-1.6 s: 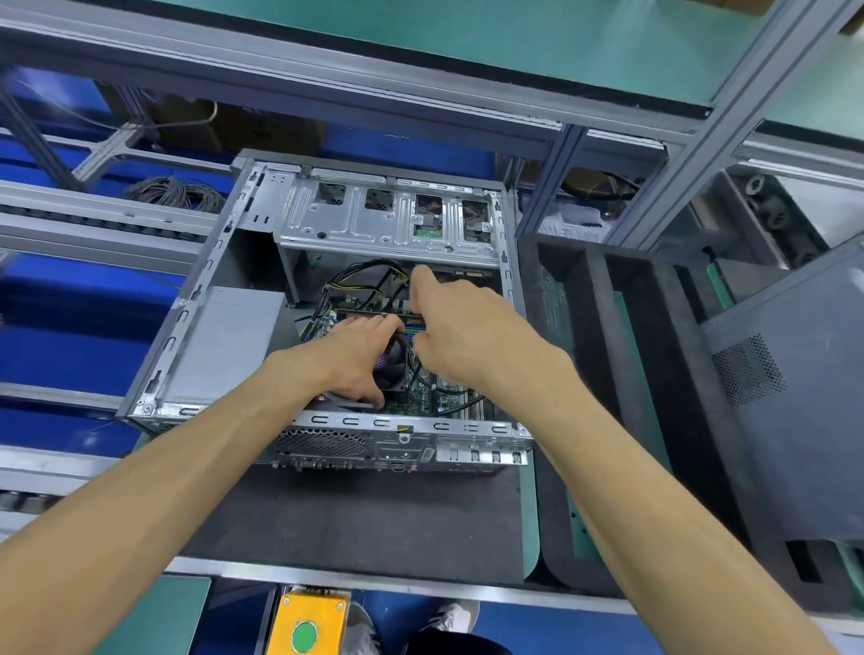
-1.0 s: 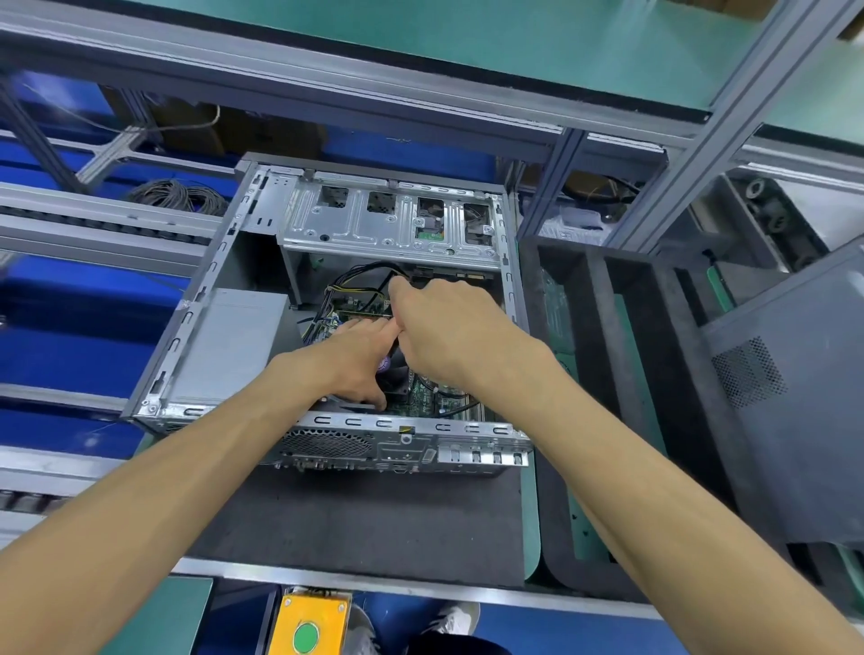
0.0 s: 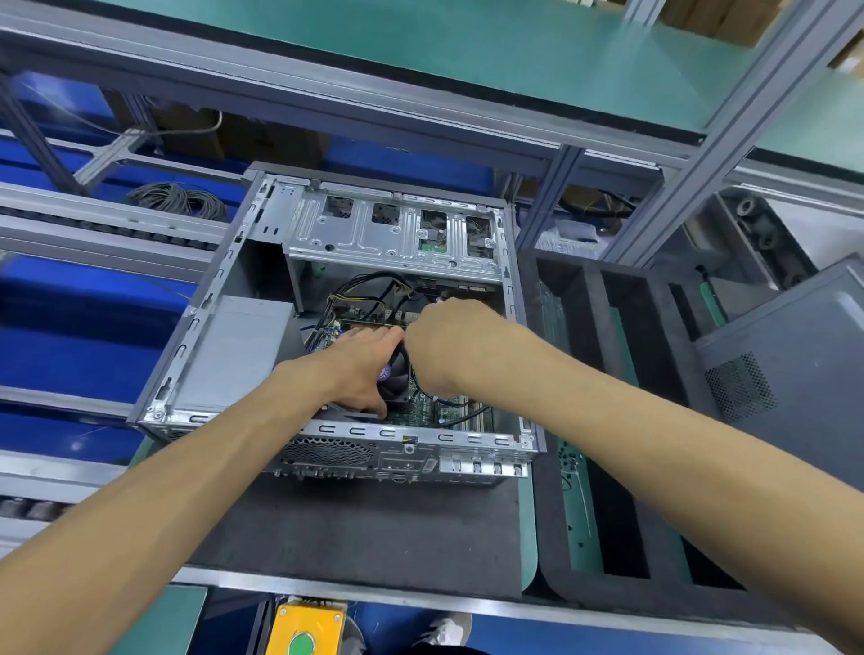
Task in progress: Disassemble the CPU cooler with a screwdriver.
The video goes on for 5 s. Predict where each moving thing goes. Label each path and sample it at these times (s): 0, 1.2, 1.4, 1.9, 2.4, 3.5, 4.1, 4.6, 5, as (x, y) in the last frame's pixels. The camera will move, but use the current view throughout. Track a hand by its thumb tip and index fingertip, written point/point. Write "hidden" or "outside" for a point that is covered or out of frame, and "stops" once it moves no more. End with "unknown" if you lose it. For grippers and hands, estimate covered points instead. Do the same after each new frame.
yellow and black screwdriver: hidden (431, 254) (394, 261) (359, 284) (354, 285) (340, 312) (338, 312) (379, 283) (446, 304)
left hand: (390, 415)/(402, 348) (361, 360)/(371, 300) (333, 356)/(338, 297) (348, 399)/(331, 332) (349, 382)/(337, 356) (395, 398)/(428, 375) (394, 398)/(425, 380) (371, 383)/(381, 365) (380, 416)/(387, 324)
right hand: (431, 360)/(443, 359) (413, 257)/(425, 265) (376, 244)/(394, 269) (338, 276)/(362, 294) (334, 275)/(356, 294) (323, 282)/(337, 277) (318, 272)/(329, 263) (379, 251)/(386, 260) (437, 273)/(463, 303)

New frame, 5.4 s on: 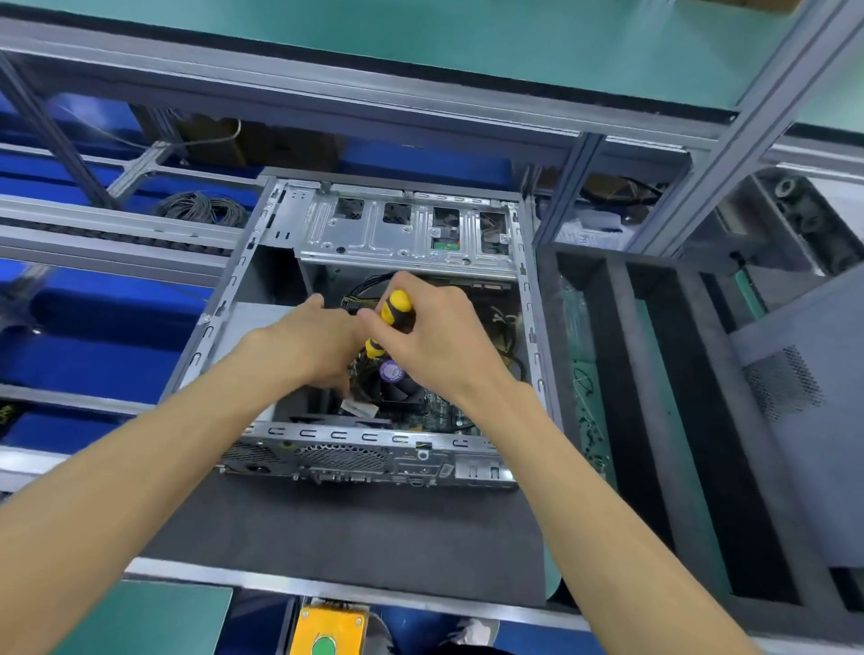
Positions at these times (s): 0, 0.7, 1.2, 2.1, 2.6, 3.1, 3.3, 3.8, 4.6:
yellow and black screwdriver: (383, 328) (371, 332) (364, 333) (339, 331) (346, 342) (352, 351) (389, 344) (485, 327) (494, 294)
CPU cooler with fan and heatsink: (393, 378) (393, 378) (393, 378) (393, 378) (393, 378) (393, 378) (393, 378) (398, 373) (396, 292)
left hand: (355, 386)/(357, 350) (353, 335)/(341, 332) (351, 330)/(340, 332) unknown
right hand: (361, 308)/(391, 319) (348, 316)/(373, 322) (336, 319)/(362, 322) (325, 343)/(330, 315) (312, 321)/(323, 302) (346, 305)/(359, 284) (345, 336)/(343, 300) (494, 299)/(510, 344) (461, 301)/(470, 322)

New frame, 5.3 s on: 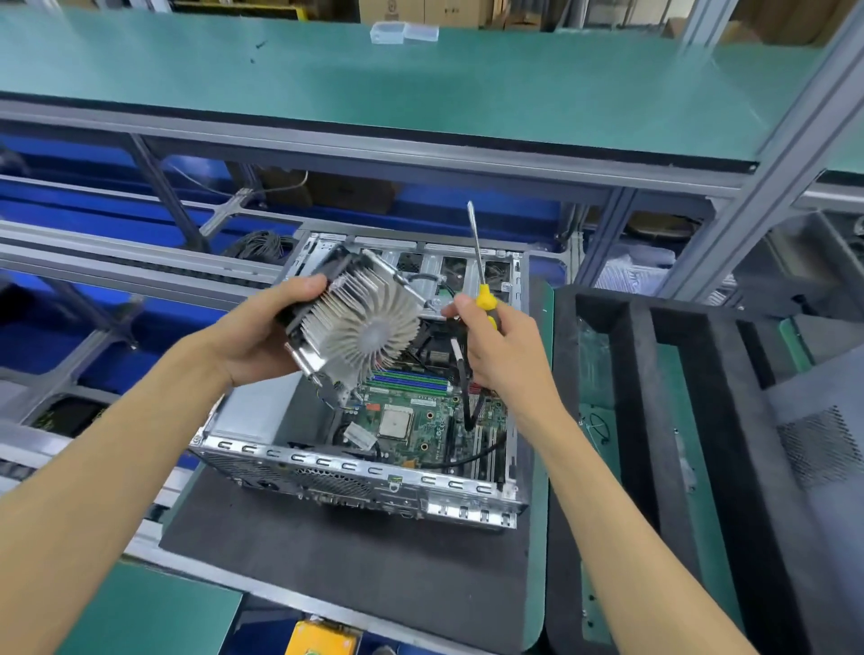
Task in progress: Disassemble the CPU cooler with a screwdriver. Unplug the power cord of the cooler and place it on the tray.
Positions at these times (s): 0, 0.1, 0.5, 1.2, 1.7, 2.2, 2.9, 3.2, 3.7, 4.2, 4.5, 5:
yellow and black screwdriver: (486, 300) (489, 285) (448, 326) (520, 284) (494, 310) (458, 375) (694, 309) outside outside (860, 575) (812, 520) (634, 411)
CPU cooler with fan and heatsink: (356, 325) (352, 306) (310, 251) (270, 291) (298, 354) (309, 351) (577, 315) (806, 445) (820, 618) (760, 643) stops
left hand: (323, 296)/(362, 305) (313, 264)/(363, 281) (283, 233)/(379, 264) (257, 269)/(360, 292) (298, 310)/(355, 322) (272, 303)/(320, 316) (569, 334)/(544, 262) (813, 495)/(765, 376) outside/(804, 577) outside/(740, 593) (675, 517)/(677, 507) (549, 365)/(589, 375)
right hand: (463, 294)/(443, 314) (465, 281)/(443, 298) (411, 339)/(404, 346) (478, 274)/(462, 288) (465, 311)/(452, 331) (448, 381)/(473, 366) (633, 287)/(649, 312) (853, 450)/outside outside outside/(838, 537) (827, 516)/(811, 508) (634, 386)/(620, 392)

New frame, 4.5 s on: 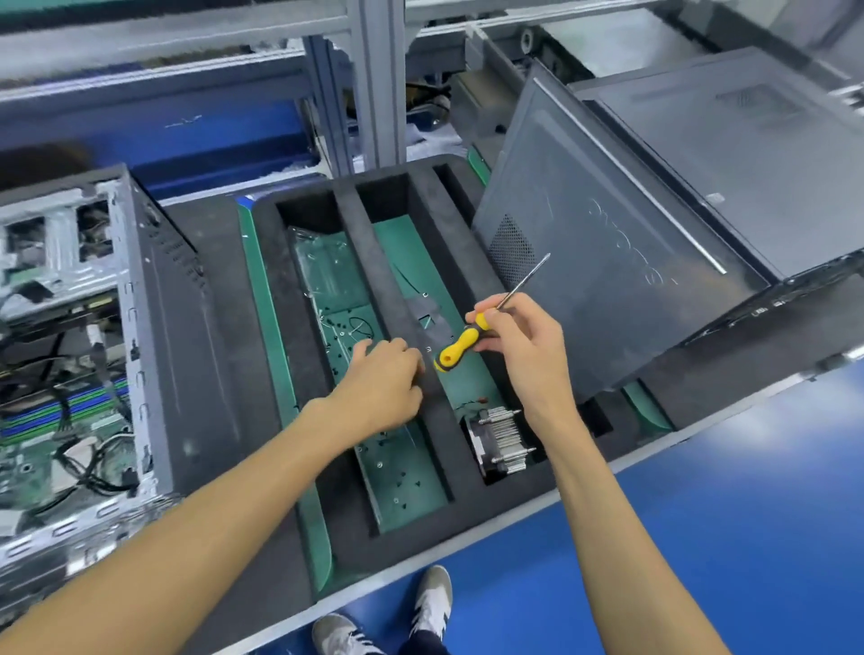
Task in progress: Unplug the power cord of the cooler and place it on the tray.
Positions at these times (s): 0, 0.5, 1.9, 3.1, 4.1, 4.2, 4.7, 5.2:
yellow and black screwdriver: (478, 327) (224, 323) (285, 464) stops
short black detachable cable: hidden hidden (71, 435) outside (444, 270) (447, 277) (421, 312) (421, 312)
left hand: (411, 381)/(415, 370) (127, 315)/(183, 303) outside outside (428, 311)/(433, 310) (434, 319)/(440, 312) (342, 259)/(377, 236) (58, 417)/(75, 402)
right hand: (488, 316)/(476, 316) (248, 289)/(227, 305) outside outside (447, 281)/(456, 267) (455, 288)/(458, 274) (390, 184)/(389, 162) (63, 312)/(101, 254)

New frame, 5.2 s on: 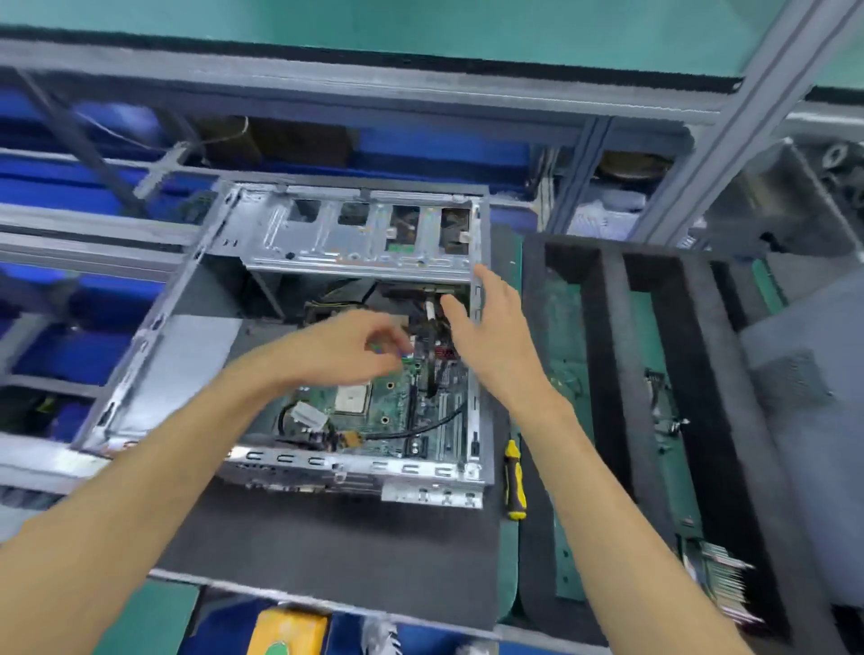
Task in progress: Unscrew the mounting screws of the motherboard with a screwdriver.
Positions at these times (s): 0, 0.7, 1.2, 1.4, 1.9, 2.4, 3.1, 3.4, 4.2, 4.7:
long black internal cable bundle: (439, 423) (418, 412) (435, 414) (431, 412) (445, 411) (453, 414) (454, 420) stops
left hand: (403, 368)/(412, 361) (344, 416)/(320, 420) (412, 381)/(437, 405) (426, 361)/(431, 355) (432, 367)/(418, 367) (442, 333)/(433, 350) (441, 346)/(433, 357) (437, 324)/(432, 346) (438, 348)/(430, 362) (437, 332)/(427, 351)
right hand: (445, 295)/(474, 257) (444, 298)/(478, 253) (457, 287)/(474, 252) (468, 282)/(473, 253) stops

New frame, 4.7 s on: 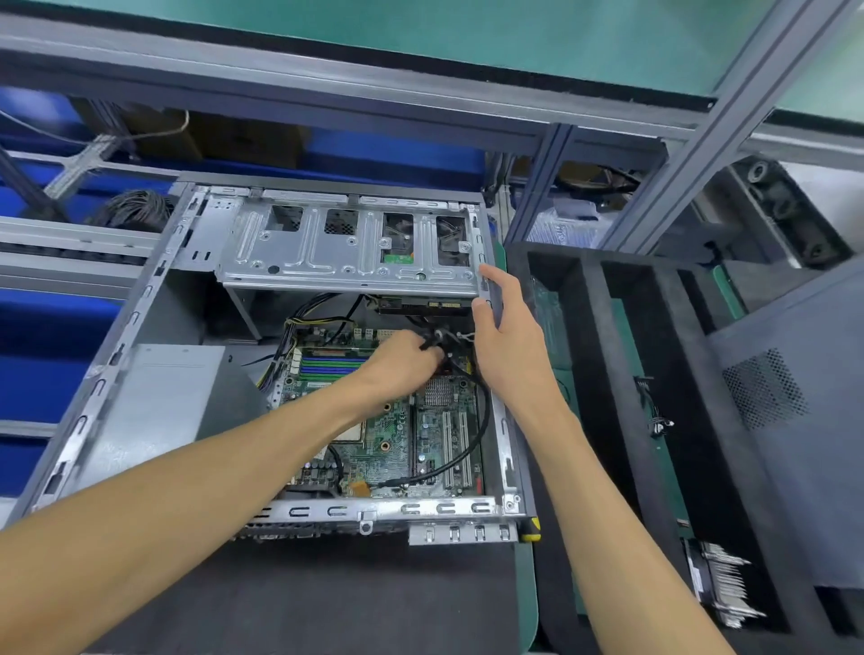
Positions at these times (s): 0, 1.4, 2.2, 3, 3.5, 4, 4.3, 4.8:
long black internal cable bundle: (471, 446) (462, 441) (447, 441) (442, 450) stops
left hand: (438, 348)/(430, 370) (447, 399)/(461, 381) (454, 383)/(425, 383) (262, 343)/(276, 328) (315, 331)/(289, 321) (276, 316)/(282, 345) (276, 318)/(279, 333) (281, 335)/(280, 345)
right hand: (481, 299)/(480, 265) (482, 298)/(481, 264) (485, 297)/(483, 263) (429, 247)/(406, 249) (368, 253)/(349, 256) (384, 245)/(363, 251) (389, 245)/(369, 249) (387, 276)/(366, 283)

